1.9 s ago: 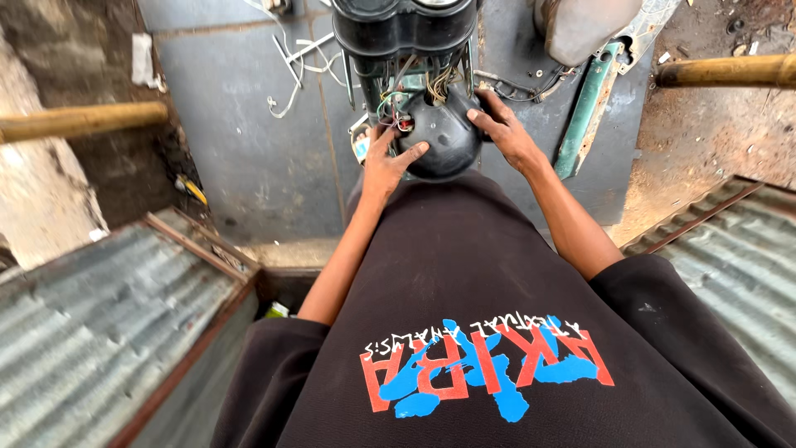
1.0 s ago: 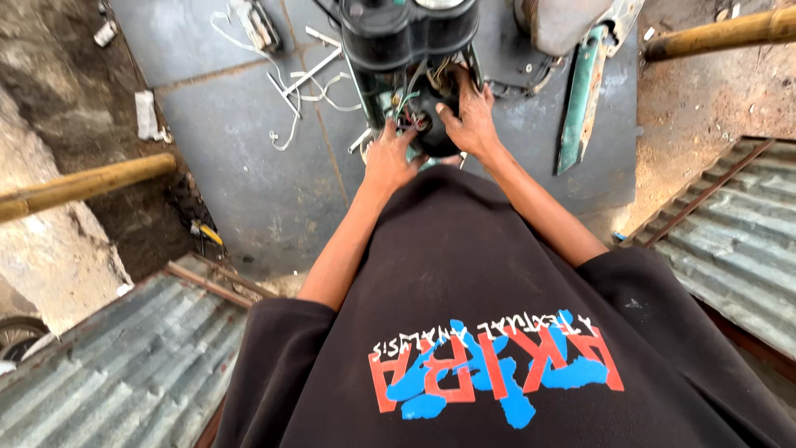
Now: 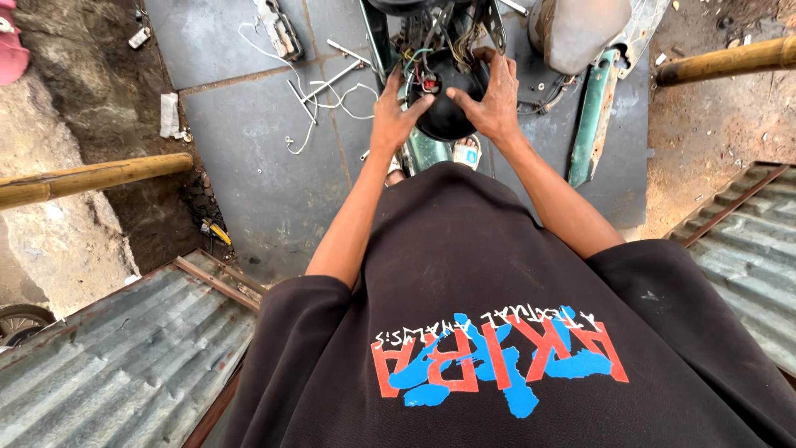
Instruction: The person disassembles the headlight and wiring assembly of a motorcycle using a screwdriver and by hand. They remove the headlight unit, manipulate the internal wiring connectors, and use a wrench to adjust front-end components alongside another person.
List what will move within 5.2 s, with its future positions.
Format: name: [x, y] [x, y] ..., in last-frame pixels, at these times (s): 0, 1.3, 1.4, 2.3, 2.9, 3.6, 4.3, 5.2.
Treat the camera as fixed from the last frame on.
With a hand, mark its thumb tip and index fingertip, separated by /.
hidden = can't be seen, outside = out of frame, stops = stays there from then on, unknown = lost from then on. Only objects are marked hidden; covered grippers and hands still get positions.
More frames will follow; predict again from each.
round black headlight housing: [448, 100] [460, 75] [466, 68] [477, 80] [496, 87] [481, 85] [448, 89] [476, 86]
left hand: [432, 98]/[398, 63] [421, 60]/[417, 63] [424, 66]/[423, 64] [441, 63]/[411, 40] [439, 83]/[413, 67] [429, 90]/[415, 80] [427, 85]/[419, 81] [425, 100]/[416, 91]
right hand: [450, 93]/[479, 53] [446, 81]/[450, 55] [439, 75]/[435, 46] [446, 110]/[444, 102] [453, 84]/[451, 58] [485, 51]/[478, 44] [423, 74]/[438, 18] [470, 81]/[479, 57]

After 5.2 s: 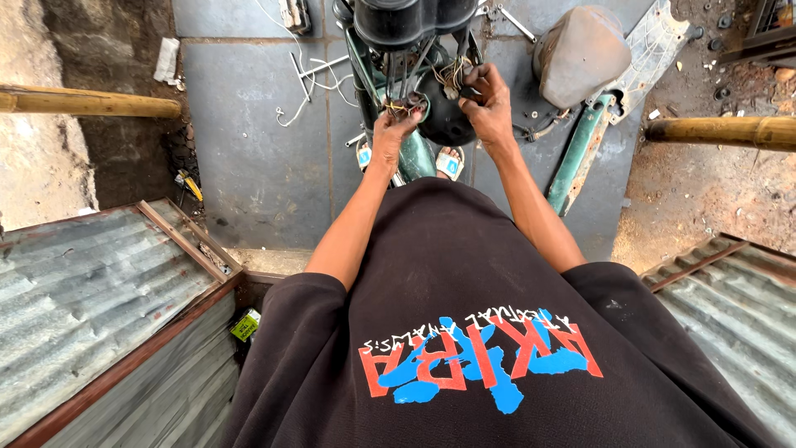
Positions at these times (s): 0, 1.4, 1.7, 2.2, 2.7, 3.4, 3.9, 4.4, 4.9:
round black headlight housing: [448, 109] [460, 79] stops
wiring bundle with red connector: [409, 105] [416, 109] [424, 104] [432, 106] [432, 107] [421, 99] stops
left hand: [419, 115]/[414, 105] [413, 111]/[419, 107] [421, 126]/[422, 105] [422, 112]/[424, 103] [409, 122]/[410, 102] [415, 110]/[404, 97] [411, 110]/[404, 100] [403, 111]/[394, 109] [423, 121]/[416, 108]
right hand: [462, 105]/[473, 84] [432, 122]/[428, 94] [450, 103]/[450, 91] [465, 116]/[468, 110] [447, 126]/[445, 122] [430, 118]/[440, 80] [436, 114]/[426, 96] [436, 109]/[432, 101] [438, 116]/[421, 102]

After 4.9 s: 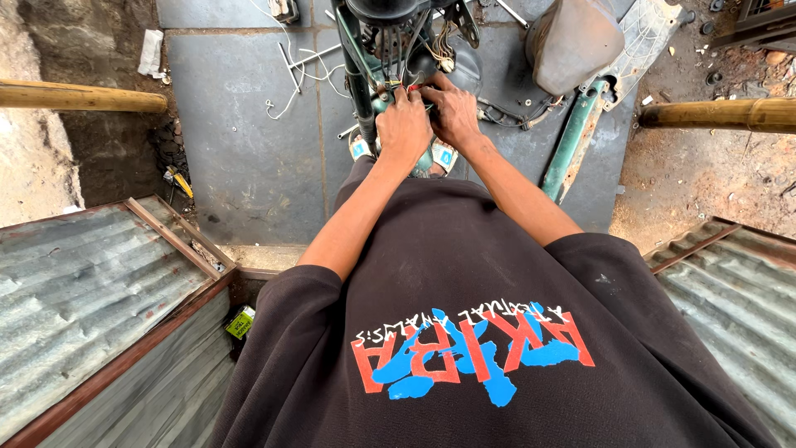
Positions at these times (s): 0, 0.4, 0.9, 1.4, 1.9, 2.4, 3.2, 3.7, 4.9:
round black headlight housing: [448, 62] [448, 62] [451, 65] [456, 62] [451, 65] [459, 50] stops
wiring bundle with red connector: [409, 90] [407, 89] [423, 87] [420, 82] [413, 86] [411, 90] [414, 89] [401, 107] [423, 84]
left hand: [417, 111]/[410, 98] [423, 107]/[415, 108] [401, 102]/[405, 116] [375, 99]/[380, 122] [400, 132]/[391, 98] [400, 90]/[403, 84] [411, 83]/[414, 87] [387, 76]/[395, 81] [415, 82]/[422, 80]
right hand: [433, 106]/[415, 91] [433, 106]/[420, 98] [440, 94]/[444, 88] [428, 98]/[429, 80] [428, 89]/[428, 82] [427, 91]/[426, 83] [427, 92]/[426, 88] [428, 106]/[435, 92] [456, 99]/[458, 79]

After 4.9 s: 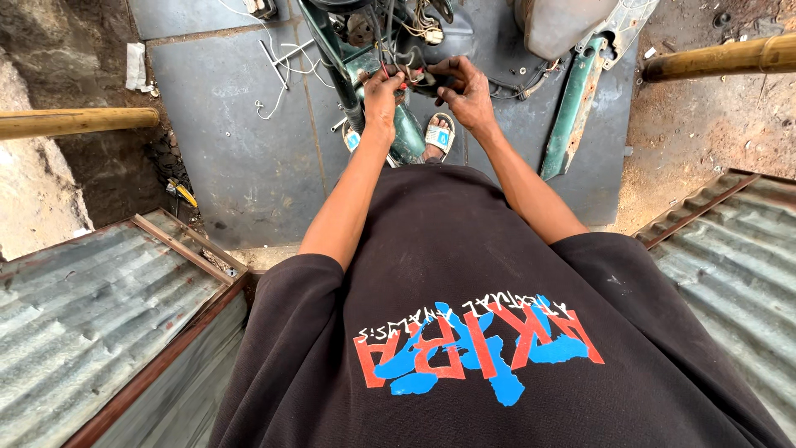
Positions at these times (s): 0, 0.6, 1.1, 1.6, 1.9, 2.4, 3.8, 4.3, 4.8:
round black headlight housing: [440, 35] [440, 35] [440, 35] [440, 35] [440, 35] [440, 35] [440, 35] [427, 34] [401, 9]
wiring bundle with red connector: [405, 78] [398, 84] [391, 88] [393, 86] [398, 88] [402, 85] [363, 101] [350, 92] [329, 61]
left hand: [398, 76]/[405, 74] [386, 66]/[399, 79] [373, 75]/[386, 77] [373, 73]/[385, 76] [387, 77]/[394, 81] [393, 78]/[404, 80] [364, 91]/[373, 103] [365, 97]/[361, 103] [340, 95]/[335, 86]
right hand: [440, 89]/[440, 69] [420, 85]/[408, 72] [416, 88]/[410, 78] [420, 87]/[410, 76] [421, 88]/[410, 79] [412, 107]/[412, 90] [454, 82]/[449, 82] [425, 56]/[437, 41] [350, 45]/[348, 64]

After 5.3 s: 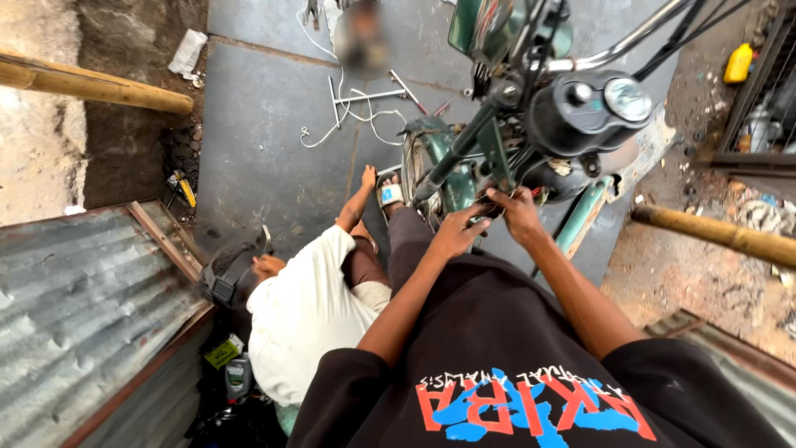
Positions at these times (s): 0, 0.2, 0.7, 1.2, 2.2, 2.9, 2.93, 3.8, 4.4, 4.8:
round black headlight housing: [555, 175] [555, 175] [555, 175] [555, 175] [555, 175] [540, 170] [541, 171] [544, 173] [591, 173] [609, 169]
wiring bundle with red connector: [500, 203] [492, 204] [500, 194] [509, 189] [509, 174] stops
motorcycle handlebar and black gauge cluster assembly: [590, 112] [590, 112] [590, 112] [590, 112] [590, 112] [590, 112] [590, 112] [590, 112] [595, 98] [583, 92]
left hand: [487, 223]/[487, 209] [486, 220]/[490, 207] [482, 206]/[480, 200] [471, 210]/[470, 206] [464, 214]/[464, 217] [462, 216]/[462, 220] [462, 216]/[463, 220] [484, 242]/[464, 193] [580, 98]/[575, 73] [589, 70]/[572, 60]
right hand: [489, 193]/[489, 190] [493, 193]/[494, 189] [493, 198]/[489, 197] [500, 201]/[498, 202] [618, 149]/[626, 146] [572, 150]/[575, 150] [572, 149]/[575, 148] [551, 169]/[549, 162] [534, 169]/[531, 168] [536, 161]/[528, 172]

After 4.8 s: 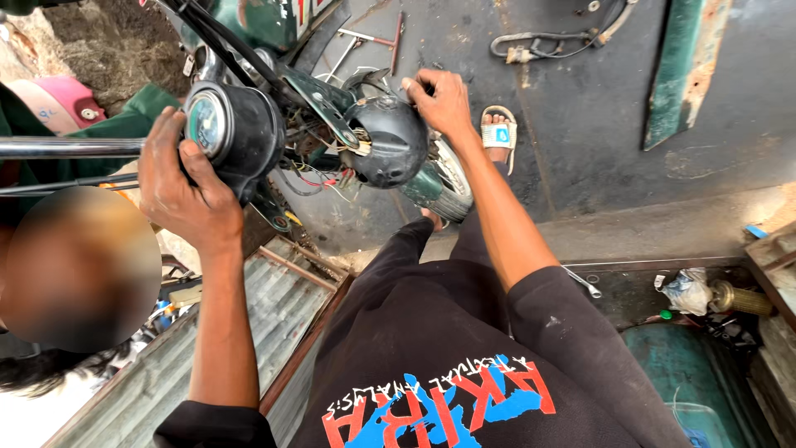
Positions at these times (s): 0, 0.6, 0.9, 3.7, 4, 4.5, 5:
round black headlight housing: [387, 142] [391, 83] [391, 83] [391, 83] [331, 101] [327, 131] [327, 131]
wiring bundle with red connector: [328, 180] [328, 180] [328, 180] [328, 180] [328, 180] [318, 168] [291, 192]
motorcycle handlebar and black gauge cluster assembly: [231, 132] [259, 125] [263, 132] [239, 91] [248, 106] [217, 139] [217, 139]
left hand: [186, 134]/[182, 115] [212, 122]/[209, 104] [215, 125]/[213, 109] [185, 121]/[173, 103] [190, 176]/[168, 155] [306, 178]/[282, 163] [295, 196]/[301, 190]
right hand: [406, 82]/[417, 94] [380, 60]/[372, 15] [373, 84]/[352, 18] outside [369, 78]/[369, 74] [348, 201]/[338, 184] [375, 150]/[370, 134]

